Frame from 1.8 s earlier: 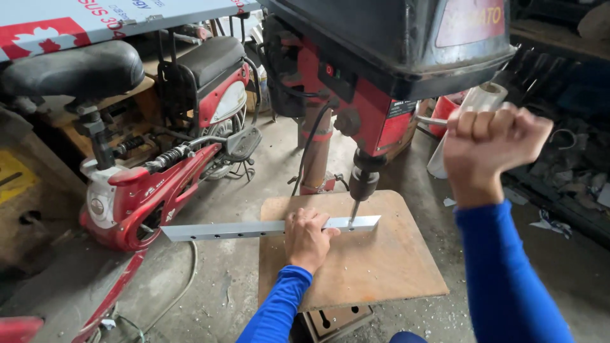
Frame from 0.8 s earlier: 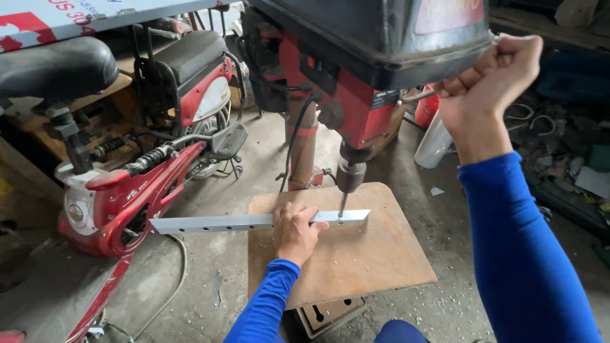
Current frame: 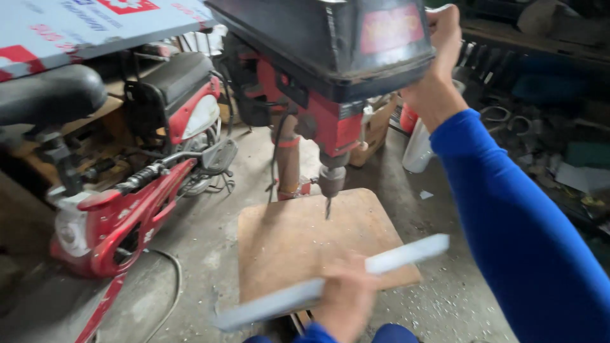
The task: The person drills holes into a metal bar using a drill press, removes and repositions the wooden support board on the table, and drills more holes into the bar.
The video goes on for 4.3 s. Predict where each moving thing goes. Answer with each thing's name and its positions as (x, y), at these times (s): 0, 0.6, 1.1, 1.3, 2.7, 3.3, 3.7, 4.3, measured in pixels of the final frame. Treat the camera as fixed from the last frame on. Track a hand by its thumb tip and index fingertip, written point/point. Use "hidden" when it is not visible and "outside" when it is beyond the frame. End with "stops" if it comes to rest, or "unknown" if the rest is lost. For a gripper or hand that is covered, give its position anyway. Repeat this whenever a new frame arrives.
silver metal bar with holes: (334, 283) (408, 271) (391, 298) (331, 282) (269, 230) stops
left hand: (373, 280)/(372, 278) (461, 281)/(454, 276) (437, 289)/(430, 291) (380, 276)/(371, 277) (314, 230)/(304, 222) stops
right hand: (436, 12)/(423, 23) (444, 15)/(424, 30) (444, 17)/(429, 33) (436, 17)/(431, 32) (446, 12)/(428, 31) (449, 22)/(423, 37) (450, 24)/(431, 41) (455, 36)/(454, 69)

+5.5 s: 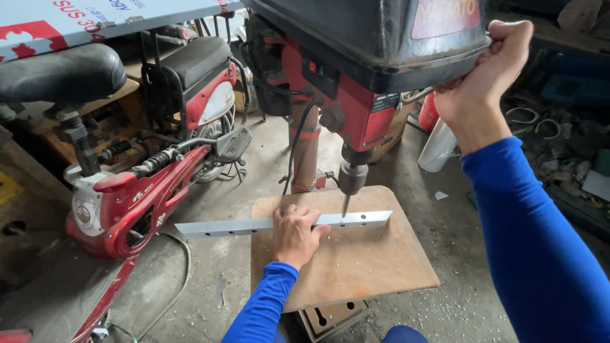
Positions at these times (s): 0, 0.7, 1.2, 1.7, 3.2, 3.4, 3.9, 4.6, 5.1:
drill press feed lever: (432, 90) (431, 103) (428, 93) (427, 93) (429, 93) (429, 94) (430, 94) (429, 100) (432, 94)
right hand: (506, 26)/(493, 56) (517, 52)/(495, 88) (505, 25)/(490, 53) (503, 16)/(480, 37) (502, 26)/(498, 63) (508, 32)/(502, 76) (511, 37)/(502, 80) (509, 47)/(499, 87) (509, 32)/(505, 77)

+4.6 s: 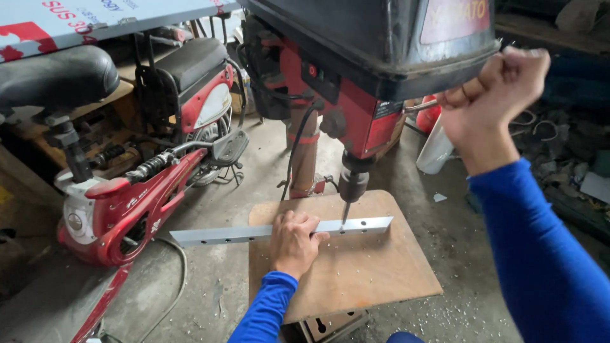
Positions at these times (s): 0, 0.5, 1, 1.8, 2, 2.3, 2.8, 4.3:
drill press feed lever: (435, 102) (437, 96) (433, 111) (436, 101) (431, 114) (436, 97) (434, 99) (430, 112)
right hand: (519, 48)/(507, 90) (519, 33)/(513, 79) (523, 70)/(503, 111) (527, 46)/(512, 91) (521, 77)/(499, 116) (517, 34)/(508, 69) (515, 41)/(510, 87) (532, 69)/(499, 108)

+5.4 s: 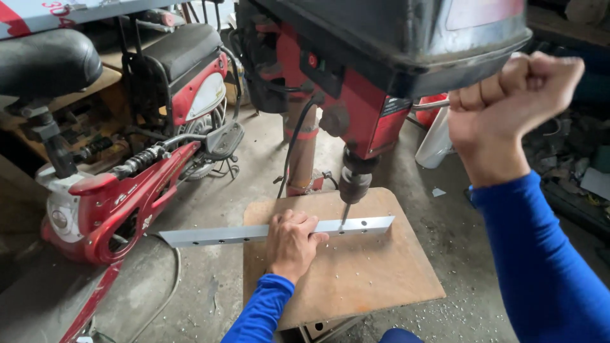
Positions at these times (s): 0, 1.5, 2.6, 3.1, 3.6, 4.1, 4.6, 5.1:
drill press feed lever: (445, 103) (444, 112) (443, 111) (444, 104) (441, 117) (442, 112) (450, 90) hidden
right hand: (556, 52)/(525, 100) (553, 70)/(521, 116) (555, 73)/(521, 116) (548, 70)/(519, 114) (548, 91)/(514, 128) (538, 96)/(509, 133) (545, 12)/(528, 44) outside/(446, 11)

